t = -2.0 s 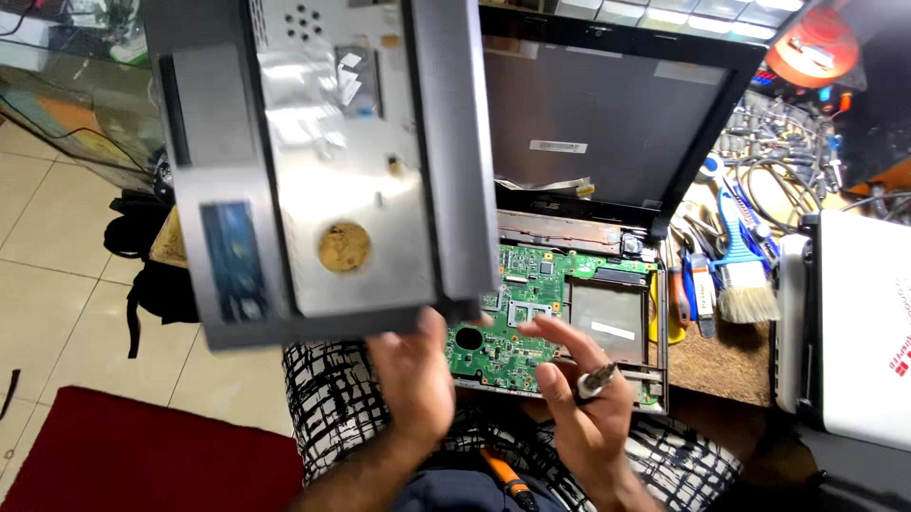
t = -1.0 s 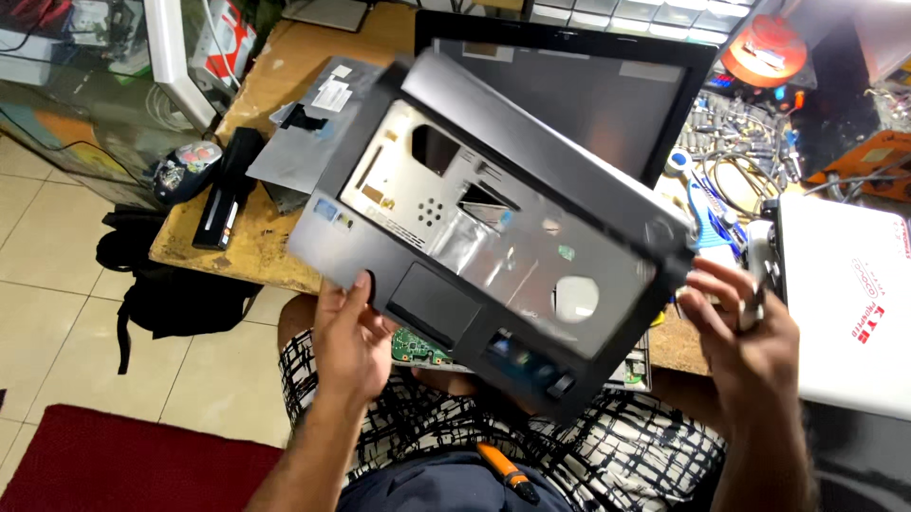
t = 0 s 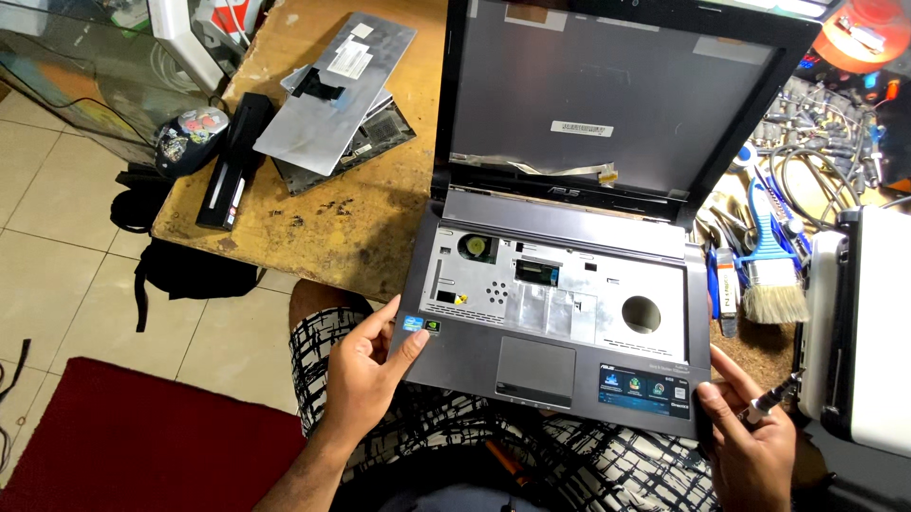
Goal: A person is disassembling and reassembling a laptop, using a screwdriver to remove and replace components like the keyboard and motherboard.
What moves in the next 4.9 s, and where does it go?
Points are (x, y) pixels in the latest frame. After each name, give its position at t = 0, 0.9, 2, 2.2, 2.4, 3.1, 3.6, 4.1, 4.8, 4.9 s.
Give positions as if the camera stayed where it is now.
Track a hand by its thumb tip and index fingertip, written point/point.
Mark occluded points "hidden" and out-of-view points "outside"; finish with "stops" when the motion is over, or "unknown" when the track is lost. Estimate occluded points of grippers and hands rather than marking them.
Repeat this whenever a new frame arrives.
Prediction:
gray laptop palm rest cover: (555, 313) (556, 296) (548, 290) (542, 289) (543, 285) (540, 290) (543, 291) (532, 337) stops
black laptop keyboard with silver back: (336, 94) (336, 94) (336, 94) (336, 94) (336, 94) (336, 94) (336, 94) (329, 68) (552, 295) (547, 273)
black and white precision screwdriver: (769, 401) (756, 372) (685, 344) (621, 276) (614, 280) (642, 290) (643, 286) (664, 281) (752, 277) (757, 283)
left hand: (420, 336)/(396, 294) (444, 351)/(401, 287) (454, 320)/(423, 246) (473, 271)/(463, 221) (474, 270)/(466, 214) (470, 298)/(444, 227) (292, 147)/(256, 162) (291, 107)/(293, 116) (402, 283)/(406, 283) (409, 268)/(425, 265)
right hand: (704, 387)/(713, 346) (697, 365)/(713, 331) (671, 332)/(679, 300) (655, 272)/(628, 235) (644, 290)/(623, 237) (649, 285)/(656, 250) (647, 287)/(654, 252) (660, 277)/(665, 245) (669, 337)/(669, 275) (686, 319)/(677, 293)

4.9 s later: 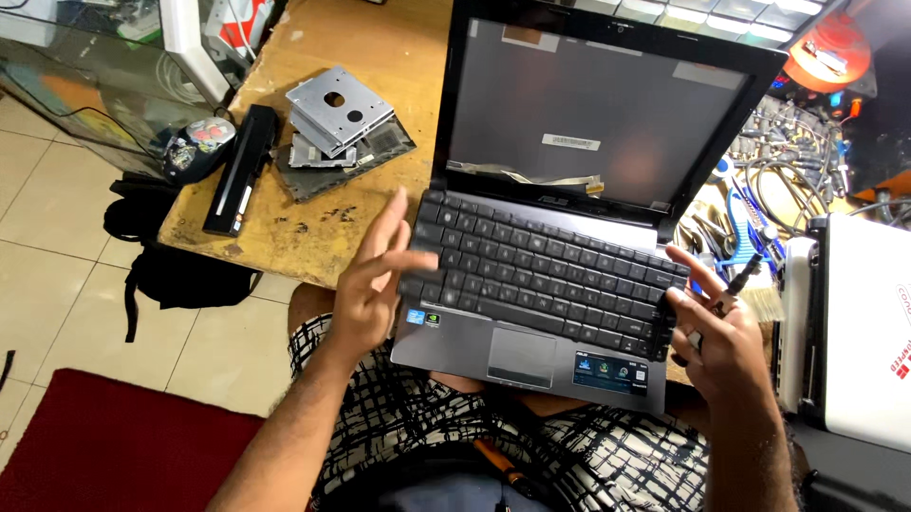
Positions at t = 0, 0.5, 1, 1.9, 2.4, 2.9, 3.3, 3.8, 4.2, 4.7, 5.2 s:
black laptop keyboard with silver back: (544, 276) (542, 277) (550, 280) (513, 294) (515, 295) (489, 299) (508, 318) (526, 341) stops
black and white precision screwdriver: (736, 284) (686, 273) (723, 275) (733, 270) (476, 245) (391, 213) (391, 201) stops
left hand: (415, 270)/(431, 267) (438, 246)/(436, 208) (432, 231)/(433, 186) (397, 277)/(384, 250) (438, 286)/(416, 255) (417, 298)/(404, 275) (414, 288)/(421, 280) (494, 364)/(500, 323) (509, 309)/(506, 312) (522, 314)/(517, 299) (509, 311)/(514, 283)
right hand: (672, 319)/(664, 294) (650, 285)/(654, 251) (668, 279)/(667, 251) (736, 258)/(739, 235) (462, 196)/(461, 172) (386, 195)/(383, 171) (575, 320)/(561, 298) (533, 391)/(543, 358) (537, 300)/(532, 292) (538, 302)/(524, 299) (543, 307)/(520, 285)

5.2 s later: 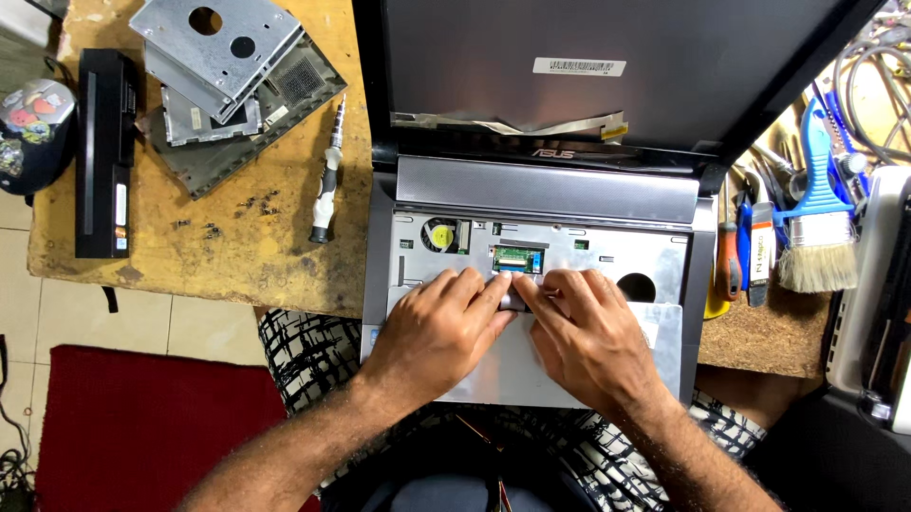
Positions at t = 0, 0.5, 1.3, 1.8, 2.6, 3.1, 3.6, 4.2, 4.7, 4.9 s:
left hand: (505, 315)/(508, 279) (510, 315)/(507, 269) (509, 315)/(507, 273) (509, 313)/(506, 271) (499, 296)/(499, 277) (471, 307)/(476, 320) (478, 309)/(475, 315) (492, 307)/(501, 276) (498, 304)/(503, 276) (485, 305)/(491, 291)
right hand: (548, 307)/(516, 282) (533, 306)/(521, 271) (531, 309)/(519, 267) (531, 289)/(534, 266) (530, 269)/(532, 268) (528, 266)/(523, 265) (520, 269)/(511, 270) (538, 299)/(522, 296) (544, 296)/(516, 283) (534, 275)/(526, 269)

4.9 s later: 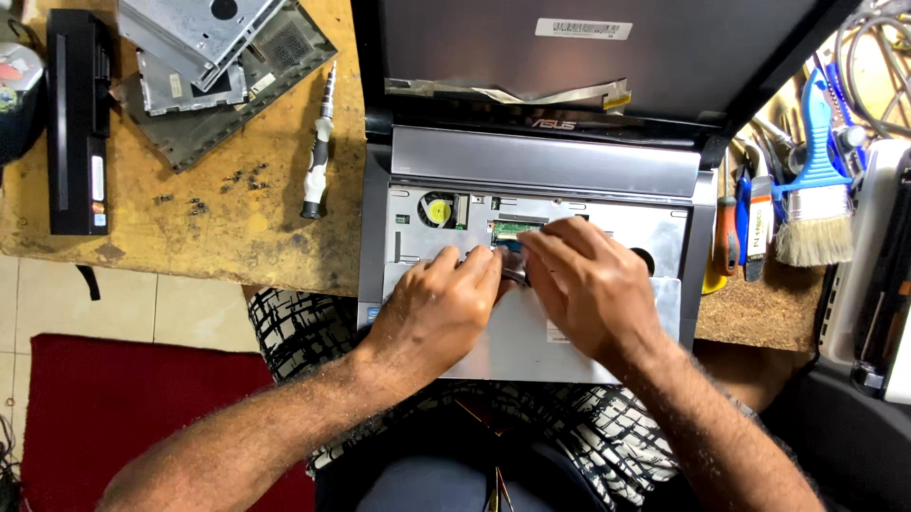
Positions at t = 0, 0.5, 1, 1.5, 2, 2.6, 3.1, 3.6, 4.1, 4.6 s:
black laptop keyboard with silver back: (521, 326) (524, 323) (524, 320) (524, 319) (535, 260) (528, 248) (503, 263) (542, 249) (564, 252) (564, 252)
gray ASUS laptop: (549, 148) (549, 148) (549, 148) (549, 148) (549, 148) (549, 148) (549, 148) (549, 148) (553, 143) (539, 288)
left hand: (484, 280)/(489, 266) (467, 283)/(462, 301) (470, 277)/(463, 295) (472, 280)/(479, 217) (393, 282)/(362, 215) (423, 276)/(403, 233) (446, 250)/(445, 201) (464, 257)/(446, 201) (560, 269)/(549, 209) (548, 290)/(527, 248)
right hand: (534, 249)/(525, 243) (523, 248)/(524, 239) (530, 247)/(529, 238) (578, 383)/(550, 297) (580, 232)/(571, 195) (547, 254)/(552, 205) (490, 263)/(491, 217) (660, 245)/(671, 204) outside (647, 385)/(660, 380)

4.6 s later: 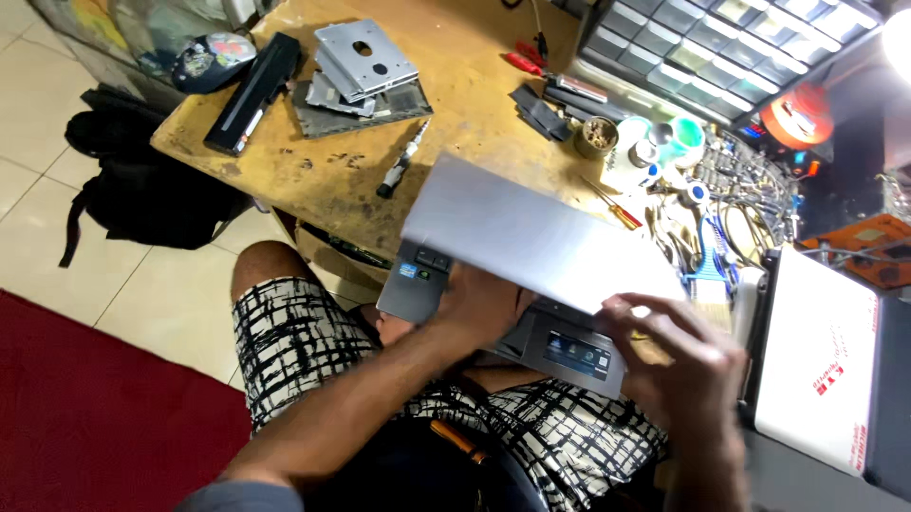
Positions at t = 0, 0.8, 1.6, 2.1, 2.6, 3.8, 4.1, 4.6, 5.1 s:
gray ASUS laptop: (534, 270) (530, 280) (554, 265) (527, 280) (515, 257) (494, 226) stops
black and white precision screwdriver: (403, 159) (403, 159) (403, 159) (403, 159) (403, 159) (390, 142) (455, 93) (502, 108) (502, 195)
left hand: (534, 287)/(525, 258) (403, 288)/(428, 281) (473, 138)/(454, 115) (412, 295)/(394, 228) (416, 273)/(391, 226) (294, 161)/(291, 157) (291, 154)/(283, 145) (357, 147)/(349, 142) (432, 237)/(434, 226)
right hand: (598, 318)/(607, 307) (605, 392)/(622, 344) (724, 247)/(703, 256) (626, 281)/(658, 266) (588, 272)/(630, 241) (401, 140)/(398, 131) (438, 118)/(447, 95) (489, 126)/(519, 72) (504, 209)/(536, 172)

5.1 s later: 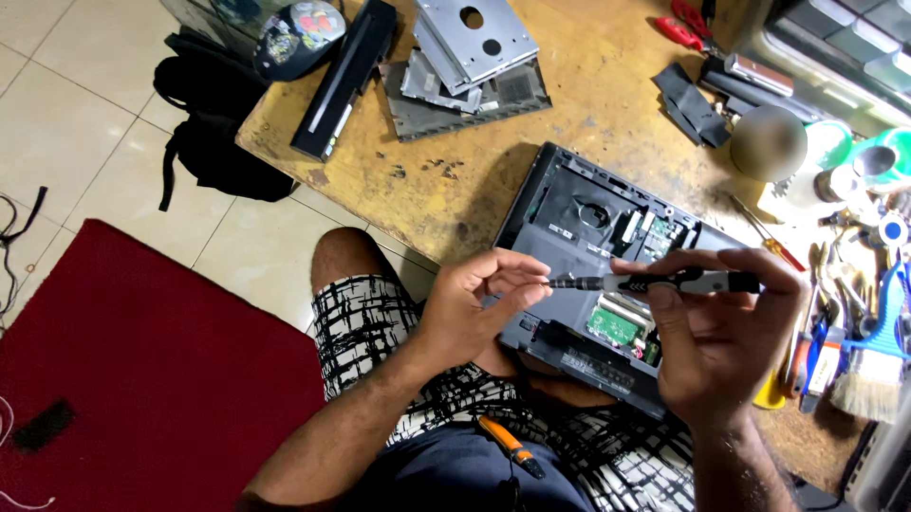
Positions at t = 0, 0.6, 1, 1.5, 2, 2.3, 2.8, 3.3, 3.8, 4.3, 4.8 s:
black and white precision screwdriver: (662, 282) (515, 318) (485, 329) (494, 323) (473, 321) (478, 323) (473, 328) (469, 332) (466, 335) (470, 333) hidden
left hand: (544, 293)/(546, 275) (480, 319)/(495, 306) (459, 319)/(483, 309) (513, 341)/(500, 310) (447, 241)/(456, 234) (377, 158)/(375, 136) (378, 160)/(374, 130) (426, 244)/(440, 257) (429, 306)/(450, 319) (428, 308)/(447, 321) (431, 290)/(446, 310)
right hand: (656, 290)/(723, 263) (535, 326)/(539, 302) (518, 331)/(506, 332) (474, 349)/(540, 322) (489, 326)/(488, 317) (500, 312)/(476, 290) (489, 305)/(503, 323) (453, 362)/(474, 329) (472, 351)/(471, 316) (463, 345)/(500, 321) (499, 321)/(473, 305)

